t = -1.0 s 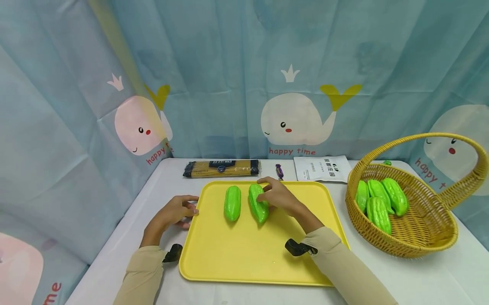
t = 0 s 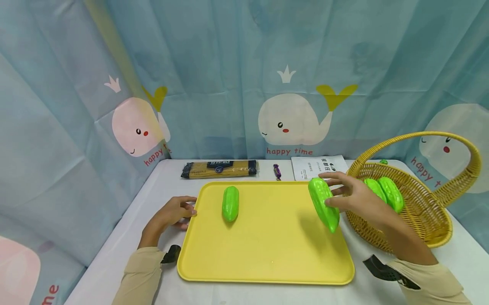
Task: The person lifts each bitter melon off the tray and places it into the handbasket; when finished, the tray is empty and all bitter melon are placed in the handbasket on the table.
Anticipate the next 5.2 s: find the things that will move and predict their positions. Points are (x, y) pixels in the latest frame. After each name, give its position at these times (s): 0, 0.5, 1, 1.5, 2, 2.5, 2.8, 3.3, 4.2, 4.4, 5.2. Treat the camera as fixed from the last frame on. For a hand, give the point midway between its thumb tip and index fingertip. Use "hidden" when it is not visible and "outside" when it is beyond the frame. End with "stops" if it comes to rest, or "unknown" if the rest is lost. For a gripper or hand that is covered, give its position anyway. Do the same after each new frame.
green bitter melon: (324, 205) (369, 200) (392, 198) (399, 209) (397, 216) stops
right hand: (318, 188) (366, 179) (389, 180) (394, 194) (396, 201) (405, 188) (391, 183) (347, 192) (277, 208) (264, 203) (230, 194)

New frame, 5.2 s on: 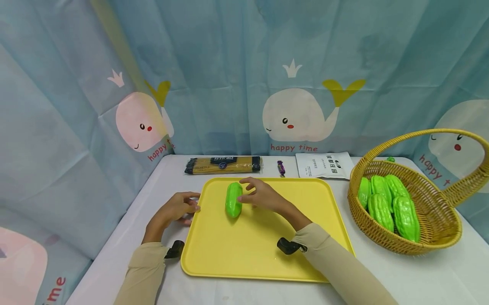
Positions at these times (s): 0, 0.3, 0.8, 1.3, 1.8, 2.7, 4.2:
green bitter melon: (234, 200) (233, 201) (235, 205) (240, 207) (263, 205) (342, 199) (427, 204)
right hand: (233, 190) (228, 192) (225, 195) (228, 194) (251, 193) (332, 183) (427, 183)

